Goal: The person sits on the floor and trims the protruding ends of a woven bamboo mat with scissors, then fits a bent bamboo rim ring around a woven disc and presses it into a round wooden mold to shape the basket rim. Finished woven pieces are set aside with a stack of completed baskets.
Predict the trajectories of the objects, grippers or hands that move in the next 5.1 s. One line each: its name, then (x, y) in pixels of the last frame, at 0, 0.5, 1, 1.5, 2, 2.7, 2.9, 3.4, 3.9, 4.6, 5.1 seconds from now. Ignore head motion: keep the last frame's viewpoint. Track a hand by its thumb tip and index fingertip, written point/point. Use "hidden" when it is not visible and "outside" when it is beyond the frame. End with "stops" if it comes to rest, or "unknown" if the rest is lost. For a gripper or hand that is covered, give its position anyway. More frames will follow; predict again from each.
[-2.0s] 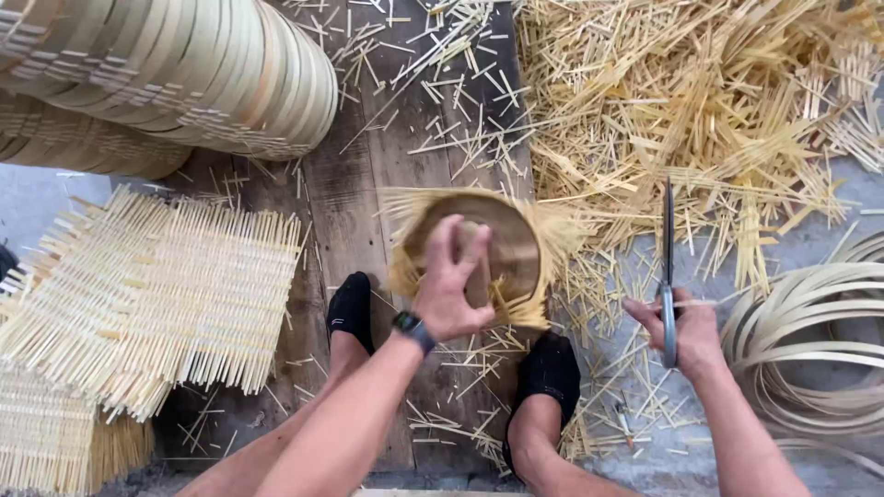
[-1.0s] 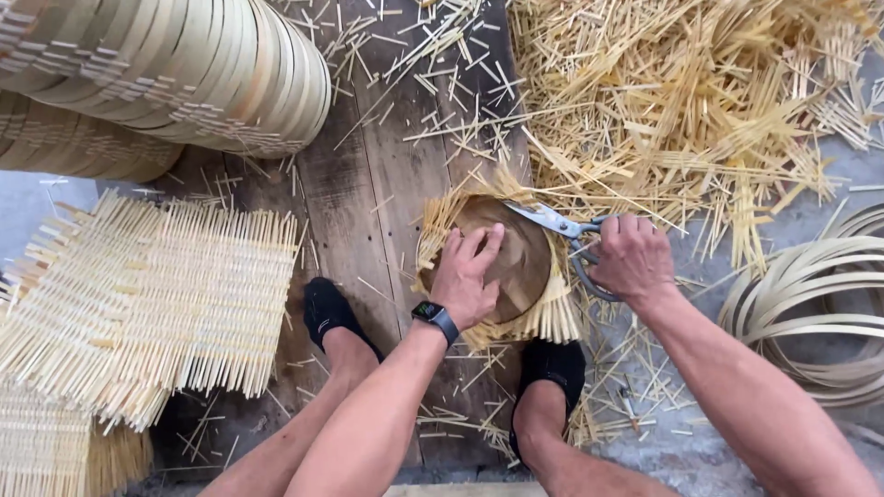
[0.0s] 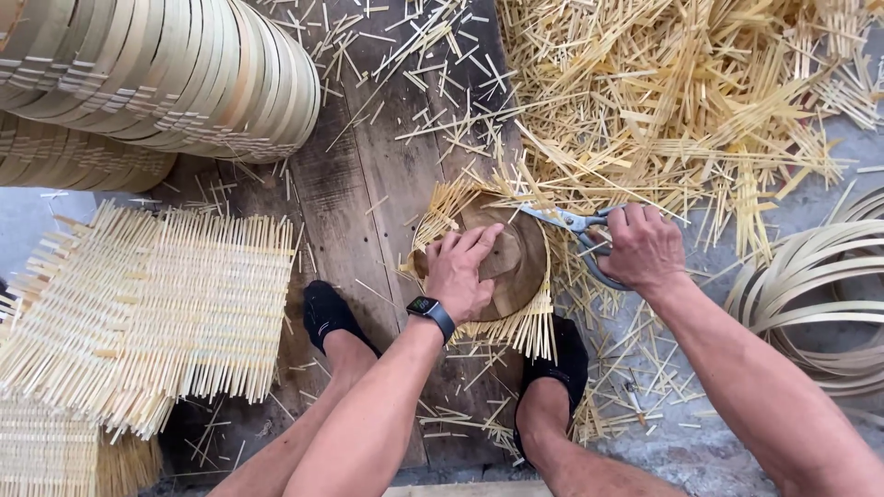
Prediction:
metal scissors: (576, 225) (560, 216) (560, 208) (572, 212) (581, 215) (580, 211) (587, 215) (573, 211) (565, 213) (584, 205) (564, 210)
woven bamboo offcut strip: hidden hidden hidden hidden (545, 207) (619, 223) (621, 225) (584, 182) (602, 181) (587, 179) (584, 177)
left hand: (486, 285)/(500, 224) (475, 288)/(516, 248) (519, 284)/(473, 217) (503, 296)/(492, 216) (499, 291)/(476, 219) (478, 292)/(504, 228) (464, 291)/(504, 240) (518, 293)/(507, 249) (499, 300)/(501, 290) (487, 284)/(495, 218) (482, 291)/(506, 231)
right hand: (602, 235)/(621, 225) (575, 230)/(600, 210) (589, 233)/(600, 207) (602, 224)/(622, 220) (624, 228)/(629, 220) (600, 223)/(605, 218) (615, 226)/(626, 224) (581, 237)/(615, 213) (572, 234)/(613, 207) (612, 224)/(630, 220) (593, 235)/(606, 214)

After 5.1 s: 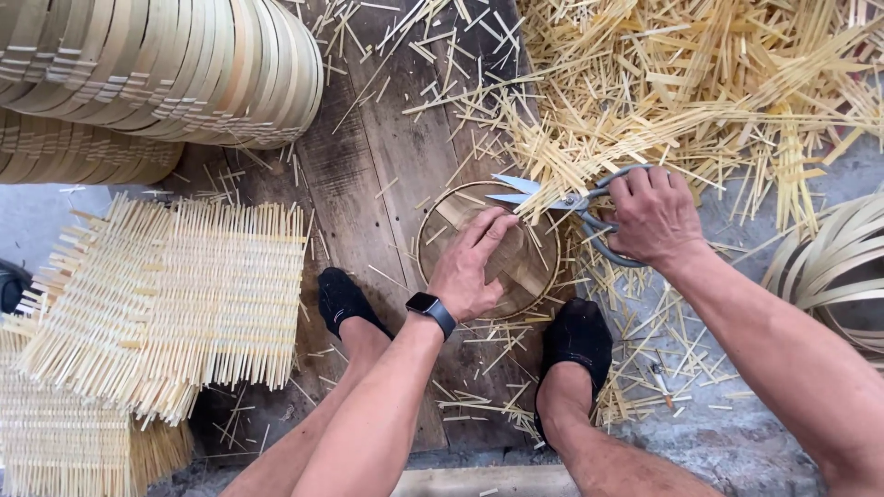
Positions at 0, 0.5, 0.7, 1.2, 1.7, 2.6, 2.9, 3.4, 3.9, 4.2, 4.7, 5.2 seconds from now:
metal scissors: (577, 202) (615, 180) (667, 260) (796, 101) (714, 236) (672, 247) stops
round wooden mold: (489, 251) (487, 252) (480, 253) (515, 280) (515, 280) (507, 264) (511, 269) (495, 234) (536, 266) (530, 263) (663, 242) (669, 242)
round woven bamboo basket: (489, 251) (487, 252) (480, 253) (505, 282) (517, 276) (506, 262) (512, 266) (496, 232) (520, 242) (478, 242) (469, 248) (495, 195)
woven bamboo offcut strip: (601, 159) (582, 131) (592, 113) (739, 17) (724, 25) stops
left hand: (493, 281)/(516, 218) (492, 281)/(511, 221) (504, 272)/(477, 211) (501, 280)/(470, 232) (506, 211)/(495, 203) (448, 242)/(438, 238) (452, 244)/(441, 244) (464, 270)/(470, 263) (484, 264)/(488, 233) (426, 234)/(444, 222) (512, 254)/(483, 226) (464, 269)/(480, 255)
right hand: (610, 219)/(625, 196) (610, 211)/(652, 206) (655, 291)/(688, 287) (756, 119)/(810, 139) (638, 279)/(656, 260) (574, 272)/(574, 273) (579, 275)/(576, 275) (554, 259)/(550, 255) (508, 307)/(568, 215) (543, 301)/(571, 208) (631, 254)/(693, 202) (636, 250)/(695, 201)

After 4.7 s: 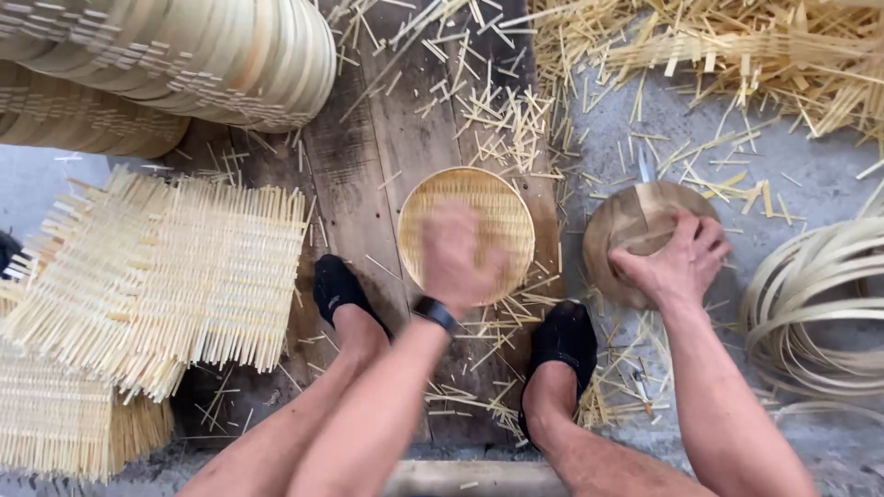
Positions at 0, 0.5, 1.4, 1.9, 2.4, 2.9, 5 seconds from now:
round wooden mold: (649, 244) (655, 246) (662, 244) (653, 235) (493, 242) (491, 225) hidden
round woven bamboo basket: (466, 236) (494, 185) outside outside hidden hidden hidden
woven bamboo mat: (224, 273) (224, 273) (224, 273) (224, 273) (224, 273) (267, 249) (453, 352)
left hand: (506, 245)/(480, 218) (459, 256)/(476, 243) outside (212, 102)/(190, 70) (385, 248)/(371, 223) (336, 247)/(318, 217) (617, 403)/(665, 396)
right hand: (619, 257)/(679, 211) (623, 254)/(681, 211) (631, 250)/(691, 209) (641, 249)/(696, 198) (541, 240)/(540, 249) (577, 227)/(569, 229) unknown

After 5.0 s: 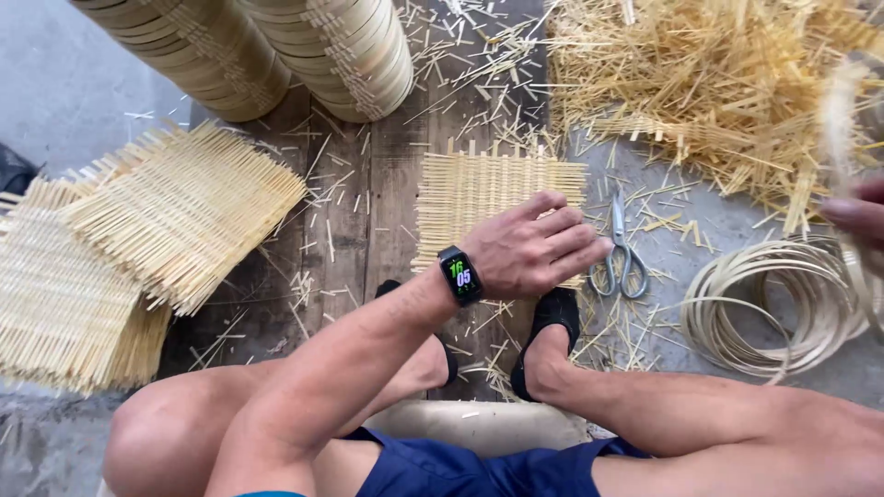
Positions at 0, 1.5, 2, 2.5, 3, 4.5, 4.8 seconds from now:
woven bamboo mat: (497, 214) (497, 214) (497, 214) (497, 214) (497, 214) (460, 178) (468, 167)
bamboo rim ring: hidden (527, 171) (521, 229) (491, 219) (471, 250) (468, 246) (477, 242)
left hand: (578, 261)/(607, 236) (417, 144)/(440, 158) (450, 157)/(456, 183) (420, 203)/(427, 201) (416, 251)/(409, 243) (455, 198)/(452, 185) (465, 189)/(464, 185)

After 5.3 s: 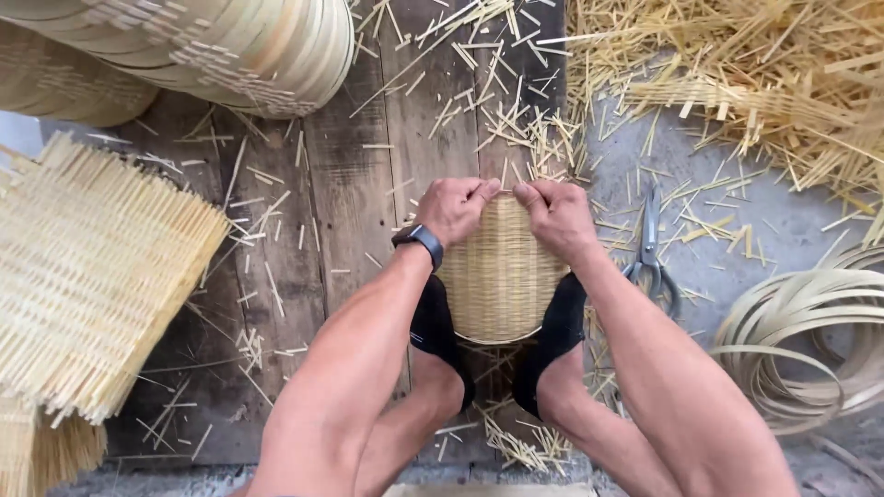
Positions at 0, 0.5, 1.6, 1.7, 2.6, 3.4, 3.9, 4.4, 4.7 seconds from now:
metal scissors: (646, 258) (646, 258) (635, 262) (627, 278) (587, 249) (589, 221) (581, 231) (578, 226) (573, 226)
round wooden mold: hidden hidden (504, 221) (499, 241) (501, 252) (502, 240) (499, 253) (501, 255) (496, 262)
woven bamboo mat: (500, 265) (510, 274) (572, 217) (556, 241) (555, 258) (569, 237) (552, 247) (554, 251) (546, 258)
bamboo rim ring: (500, 266) (493, 244) hidden hidden (500, 254) (500, 243) (498, 253) (499, 255) (494, 262)
left hand: (496, 178)/(485, 194) (515, 210)/(488, 186) (521, 273)/(530, 235) (514, 279)/(528, 243) (517, 284)/(513, 212) (523, 236)/(468, 149) (510, 280)/(483, 212) (483, 284)/(514, 227) (468, 279)/(517, 235)
right hand: (518, 184)/(524, 193) (658, 183)/(647, 185) (618, 300)/(629, 294) (607, 293)/(630, 292) (609, 263)/(626, 262) (589, 247)/(625, 230) (591, 250)/(619, 236) (600, 247)/(622, 237) (594, 245)/(614, 229)

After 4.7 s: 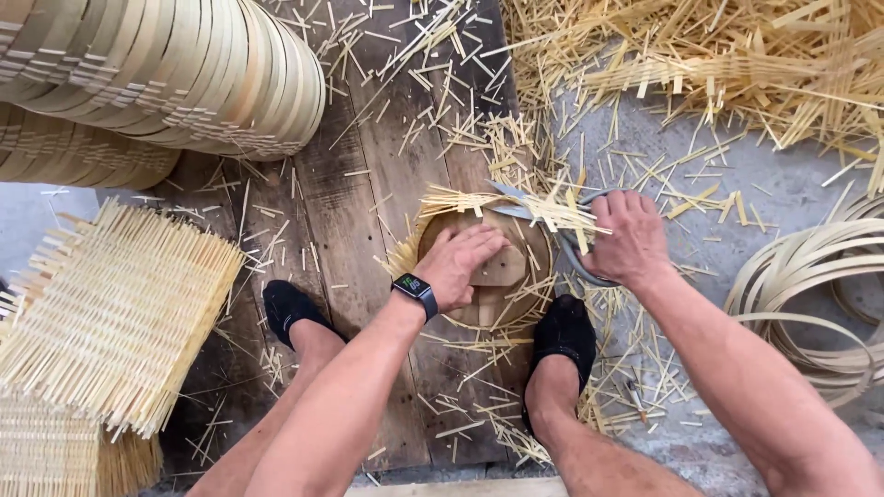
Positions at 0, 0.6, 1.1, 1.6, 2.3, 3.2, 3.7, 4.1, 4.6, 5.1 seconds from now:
metal scissors: (559, 218) (565, 223) (572, 219) (571, 215) (577, 219) (576, 213) (623, 195) stops
round wooden mold: (485, 265) (477, 255) (477, 256) (480, 256) (486, 260) (493, 267) (497, 285) (504, 290) (502, 286) (496, 262)
woven bamboo mat: (482, 265) (476, 253) (477, 255) (480, 255) (486, 260) (493, 267) (497, 285) (504, 290) (502, 286) (496, 265)
bamboo rim ring: (483, 265) (477, 255) (477, 256) (480, 256) (486, 260) (493, 267) (497, 285) (504, 290) (502, 286) (496, 265)
left hand: (462, 284)/(501, 236) (507, 292)/(505, 259) (496, 304)/(498, 276) (498, 272)/(460, 213) (482, 285)/(505, 227) (481, 300)/(524, 260) (489, 201)/(479, 215) (515, 221)/(499, 222) (445, 274)/(437, 271) (438, 269)/(441, 267)
right hand: (586, 234)/(605, 214) (596, 244)/(608, 221) (601, 230)/(617, 222) (590, 232)/(612, 214) (608, 232)/(622, 222) (601, 232)/(620, 220) (555, 250)/(561, 238) (546, 249)/(554, 247) (548, 244)/(559, 227) (559, 266)/(553, 267)

